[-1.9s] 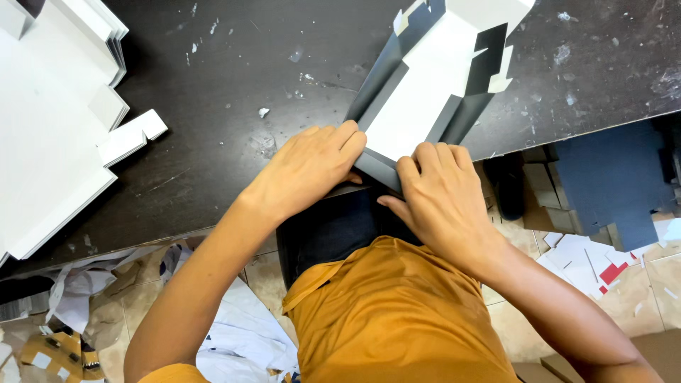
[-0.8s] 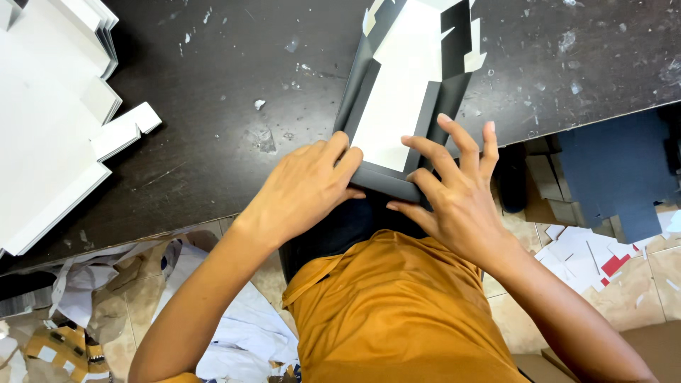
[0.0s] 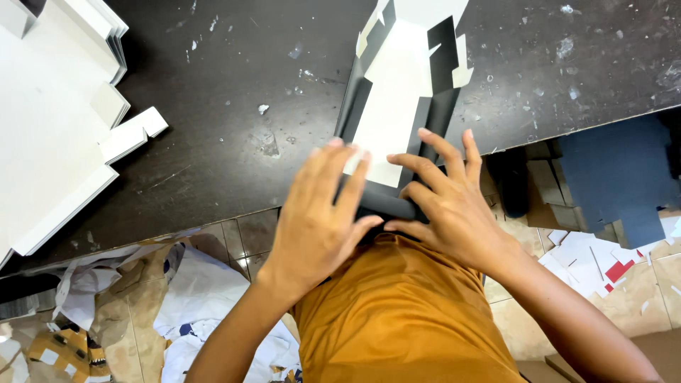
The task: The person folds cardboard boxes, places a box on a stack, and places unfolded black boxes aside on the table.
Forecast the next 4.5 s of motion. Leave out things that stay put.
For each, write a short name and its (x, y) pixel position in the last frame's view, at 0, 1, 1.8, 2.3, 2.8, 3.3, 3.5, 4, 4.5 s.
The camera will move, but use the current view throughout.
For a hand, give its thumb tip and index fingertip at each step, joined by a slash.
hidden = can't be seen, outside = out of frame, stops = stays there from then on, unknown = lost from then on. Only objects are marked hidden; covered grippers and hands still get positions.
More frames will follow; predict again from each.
black cardboard box with white interior: (396, 106) (418, 98) (430, 127) (415, 112) (399, 104) (403, 93) (399, 100) (406, 100) (407, 99)
left hand: (383, 218)/(369, 157) (363, 189)/(360, 194) (388, 232)/(405, 189) (383, 214)/(392, 195) (375, 211)/(374, 184) (377, 210)/(356, 136) (324, 183)/(305, 135) (337, 178)/(302, 139) (388, 248)/(377, 176)
right hand: (383, 227)/(414, 204) (356, 146)/(345, 152) (408, 222)/(399, 211) (413, 207)/(415, 217) (392, 200)/(394, 196) (388, 210)/(384, 202) (388, 207)/(385, 200) (383, 210)/(379, 197) (383, 207)/(390, 199)

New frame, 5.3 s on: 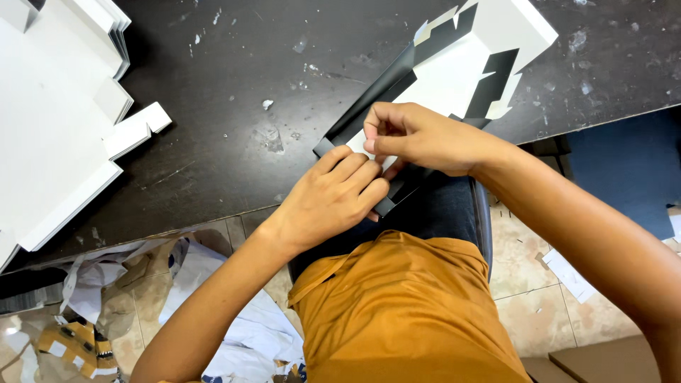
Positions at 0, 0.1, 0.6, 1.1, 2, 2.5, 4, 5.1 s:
black cardboard box with white interior: (431, 96) (432, 94) (429, 95) (424, 101) (424, 101) (412, 101) (425, 103) (439, 103)
left hand: (391, 215)/(375, 184) (391, 215)/(376, 184) (383, 218)/(378, 187) (376, 211)/(370, 191) (374, 211)/(371, 189) (377, 200)/(370, 189) (367, 198)/(368, 174) (398, 208)/(381, 170)
right hand: (366, 145)/(372, 150) (366, 145)/(374, 149) (362, 148)/(370, 153) (421, 204)/(407, 170) (411, 190)/(405, 171) (409, 164)/(398, 170) (411, 188)/(411, 198) (407, 199)/(402, 190)

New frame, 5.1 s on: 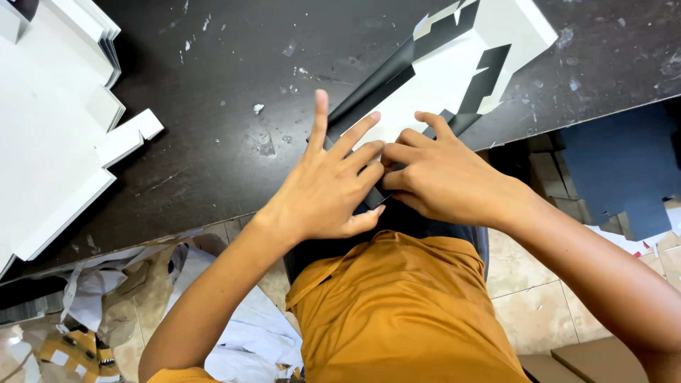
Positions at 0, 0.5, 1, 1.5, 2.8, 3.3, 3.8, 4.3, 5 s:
black cardboard box with white interior: (424, 101) (401, 188) (390, 151) (388, 148) (376, 132) (377, 129) (379, 117) (376, 115) (376, 113)
left hand: (386, 207)/(369, 170) (311, 128)/(331, 121) (325, 167)/(370, 141) (358, 192)/(380, 198) (371, 207)/(375, 187) (359, 167)/(367, 184) (371, 159)/(375, 156) (370, 161)/(378, 153) (371, 166)/(378, 160)
right hand: (397, 197)/(391, 188) (446, 171)/(424, 137) (451, 197)/(420, 139) (440, 209)/(433, 195) (406, 177)/(423, 175) (408, 178)/(394, 174) (399, 169)/(406, 165) (400, 159)/(395, 157) (400, 168)/(382, 160)

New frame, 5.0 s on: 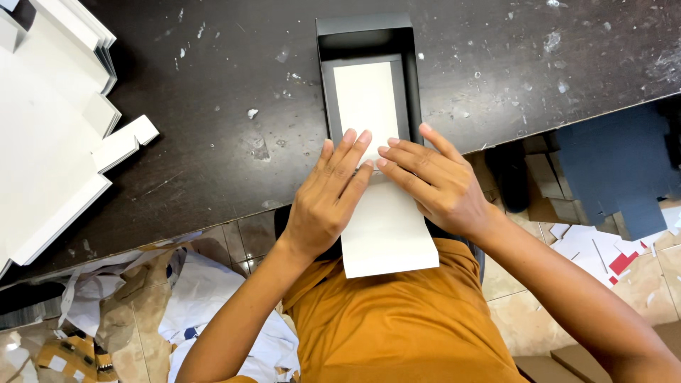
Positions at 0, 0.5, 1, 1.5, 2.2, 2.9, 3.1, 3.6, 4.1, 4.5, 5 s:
black cardboard box with white interior: (369, 117) (369, 118) (370, 120) (373, 119) (389, 103) (396, 110) (397, 110) (398, 109) (399, 111) (398, 114) (403, 106)
left hand: (364, 169)/(372, 163) (377, 177)/(378, 174) (324, 206)/(381, 172) (361, 190)/(374, 182) (398, 205)/(296, 150) (400, 186)/(306, 135) (401, 188)/(303, 136) (402, 190)/(307, 133) (404, 195)/(303, 134) (394, 211)/(366, 150) (348, 181)/(344, 151)
right hand: (394, 171)/(376, 164) (396, 177)/(382, 174) (419, 187)/(382, 180) (408, 186)/(382, 172) (417, 146)/(416, 141) (397, 154)/(398, 116) (385, 138)/(391, 139) (374, 131)/(363, 118) (372, 138)/(389, 137) (372, 136)/(381, 142) (378, 206)/(397, 172)

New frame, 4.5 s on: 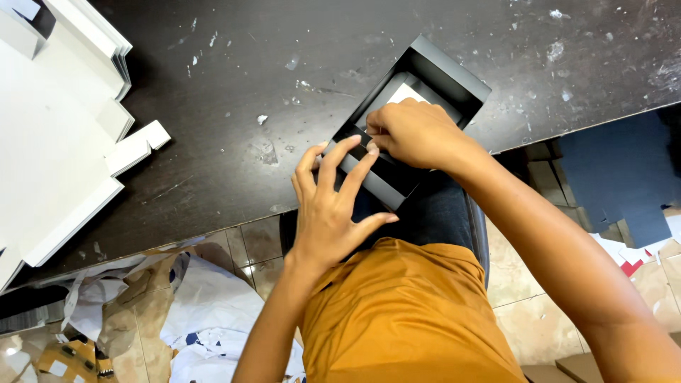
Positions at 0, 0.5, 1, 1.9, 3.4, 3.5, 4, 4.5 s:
black cardboard box with white interior: (404, 119) (410, 111) (403, 116) (405, 117) (411, 138) (411, 137) (413, 140) (410, 133)
left hand: (400, 214)/(373, 153) (355, 184)/(351, 154) (356, 195)/(350, 165) (381, 184)/(375, 203) (381, 191)/(371, 198) stops
right hand: (378, 141)/(387, 146) (384, 209)/(404, 175) (395, 206)/(408, 183) (413, 156)/(390, 167) (399, 188)/(402, 189) (402, 194)/(402, 186) (408, 201)/(401, 189) (403, 199)/(404, 197)

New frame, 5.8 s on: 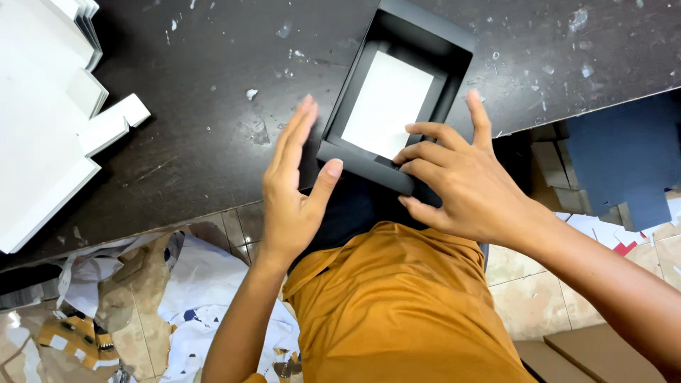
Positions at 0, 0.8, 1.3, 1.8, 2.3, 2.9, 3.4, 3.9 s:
black cardboard box with white interior: (392, 101) (350, 127) (355, 123) (354, 123) (350, 126) (346, 128) (344, 131) (352, 124)
left hand: (336, 158)/(315, 108) (358, 168)/(359, 181) (360, 167)/(357, 187) (364, 163)/(364, 178) (354, 168)/(363, 176) (360, 172)/(358, 187) (351, 193)/(353, 202) (343, 185)/(345, 201)
right hand: (399, 199)/(407, 177) (420, 172)/(409, 174) (415, 176)/(407, 174) (410, 180)/(405, 188) (401, 183)/(388, 186) (400, 182)/(399, 197) (392, 188)/(387, 198) (394, 189)/(384, 190)

